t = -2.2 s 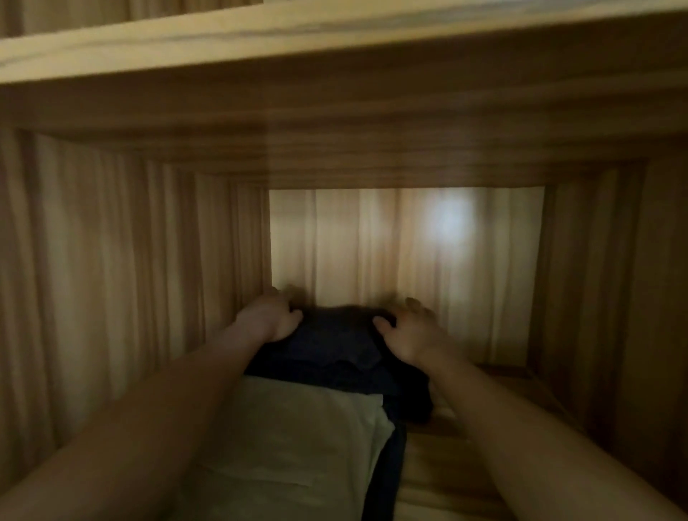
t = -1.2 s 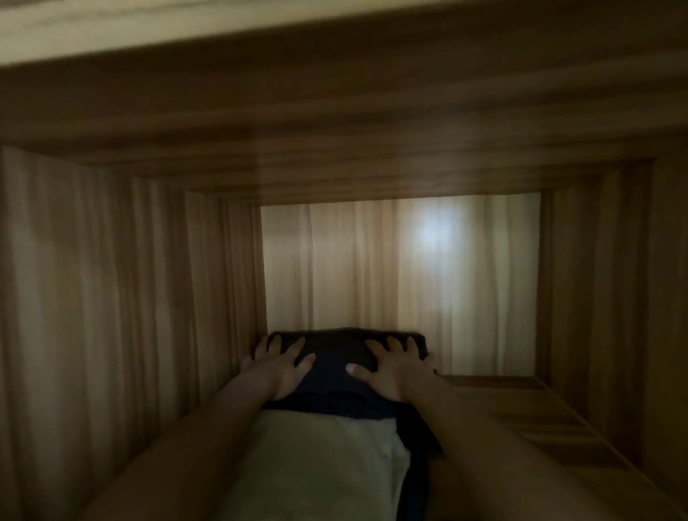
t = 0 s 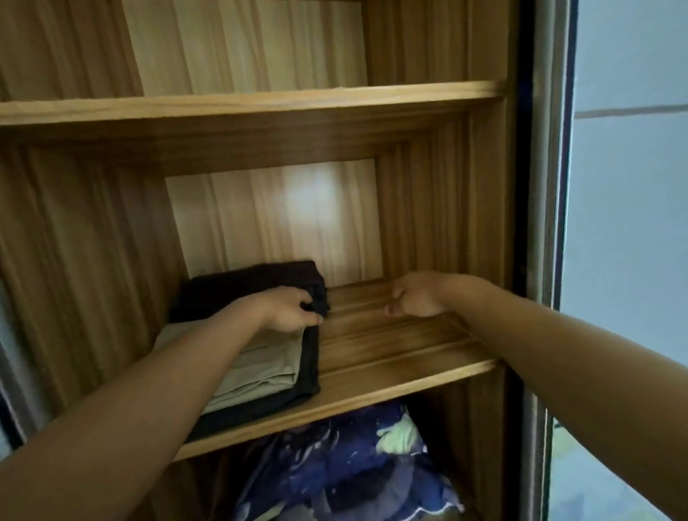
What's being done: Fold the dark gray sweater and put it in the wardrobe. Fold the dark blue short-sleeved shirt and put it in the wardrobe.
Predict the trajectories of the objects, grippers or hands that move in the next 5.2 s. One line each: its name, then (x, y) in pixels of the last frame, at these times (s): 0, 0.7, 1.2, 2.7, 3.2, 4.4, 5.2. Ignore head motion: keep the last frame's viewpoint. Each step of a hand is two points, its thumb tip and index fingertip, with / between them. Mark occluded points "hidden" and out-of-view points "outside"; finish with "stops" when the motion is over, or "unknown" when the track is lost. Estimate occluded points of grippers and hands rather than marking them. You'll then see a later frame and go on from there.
left hand: (326, 315)/(309, 294) (588, 449)/(574, 426) outside outside outside unknown
right hand: (382, 304)/(396, 303) outside outside outside unknown

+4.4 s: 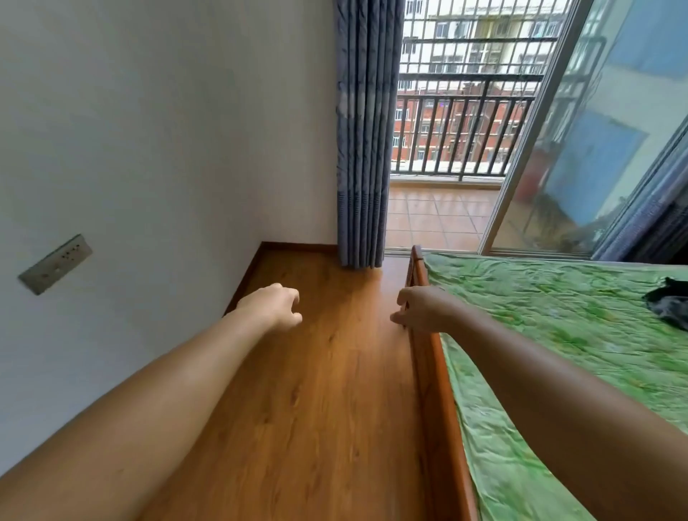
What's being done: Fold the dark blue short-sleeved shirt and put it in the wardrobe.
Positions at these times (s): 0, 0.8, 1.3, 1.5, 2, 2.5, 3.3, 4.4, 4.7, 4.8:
dark blue and gray short-sleeved shirt: (671, 303) (671, 303) (671, 303) (671, 303) (671, 303) (671, 303) (671, 303) (671, 303) (671, 303) outside
left hand: (301, 312)/(298, 297) (369, 178)/(368, 178) (414, 144)/(413, 144) (428, 139)/(428, 138) (460, 137)/(462, 137) (507, 145)/(511, 148) (647, 177)/(658, 184) outside outside outside
right hand: (389, 315)/(398, 304) (415, 186)/(425, 188) (447, 162)/(455, 166) (460, 155)/(467, 159) (484, 146)/(491, 151) (527, 157)/(535, 164) (641, 193)/(642, 204) outside outside outside

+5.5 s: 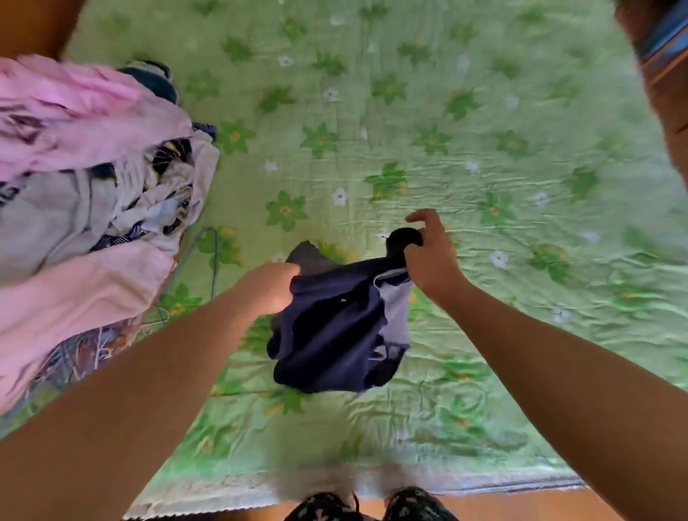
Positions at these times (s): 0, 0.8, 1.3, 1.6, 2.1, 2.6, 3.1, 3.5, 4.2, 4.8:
dark blue and gray short-sleeved shirt: (339, 322) (673, 258) outside outside outside outside outside outside outside outside
left hand: (284, 290)/(292, 286) outside (667, 113)/(644, 176) outside outside outside unknown
right hand: (417, 254)/(405, 225) outside outside outside outside outside unknown

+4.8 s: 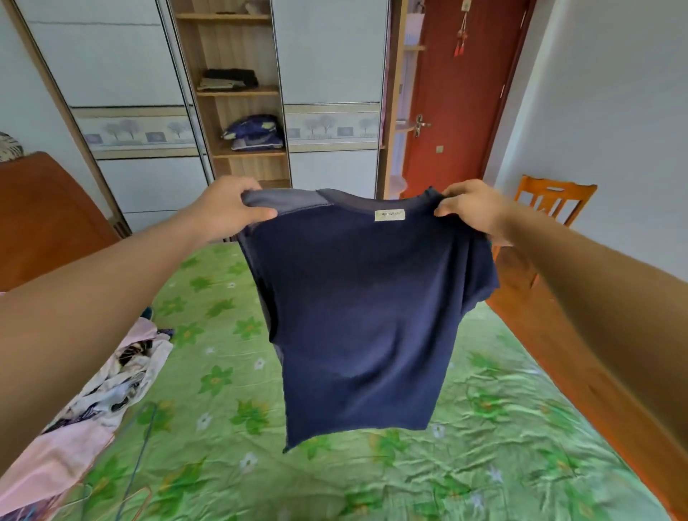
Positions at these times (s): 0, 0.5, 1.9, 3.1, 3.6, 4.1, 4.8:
dark blue and gray short-sleeved shirt: (363, 314) (352, 344) (365, 249) (375, 403) (373, 384) (369, 382) (385, 445)
left hand: (274, 214)/(263, 209) (271, 258)/(273, 230) (291, 189)/(293, 189) outside (316, 443)/(322, 436) (339, 455)/(343, 430) outside/(357, 515)
right hand: (437, 213)/(445, 217) (440, 231)/(449, 230) (417, 176)/(423, 178) (446, 510)/(435, 508) (443, 437)/(432, 427) (419, 446)/(404, 425) (442, 510)/(431, 508)

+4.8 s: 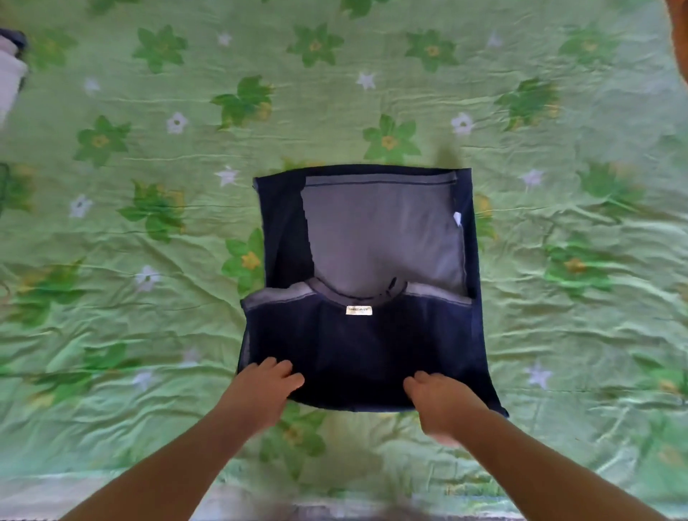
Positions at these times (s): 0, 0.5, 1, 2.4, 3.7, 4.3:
dark blue and gray short-sleeved shirt: (365, 295) (366, 300) (360, 262) (349, 271) (422, 252) (388, 248)
left hand: (288, 393)/(299, 376) (290, 297)/(282, 291) (284, 175)/(280, 172) (259, 300)/(233, 274) (435, 309)/(414, 280) (301, 225)/(280, 207)
right hand: (427, 407)/(412, 395) (435, 295)/(442, 293) (436, 177)/(445, 176) (287, 224)/(251, 203) (453, 186)/(437, 182) (455, 247)/(460, 225)

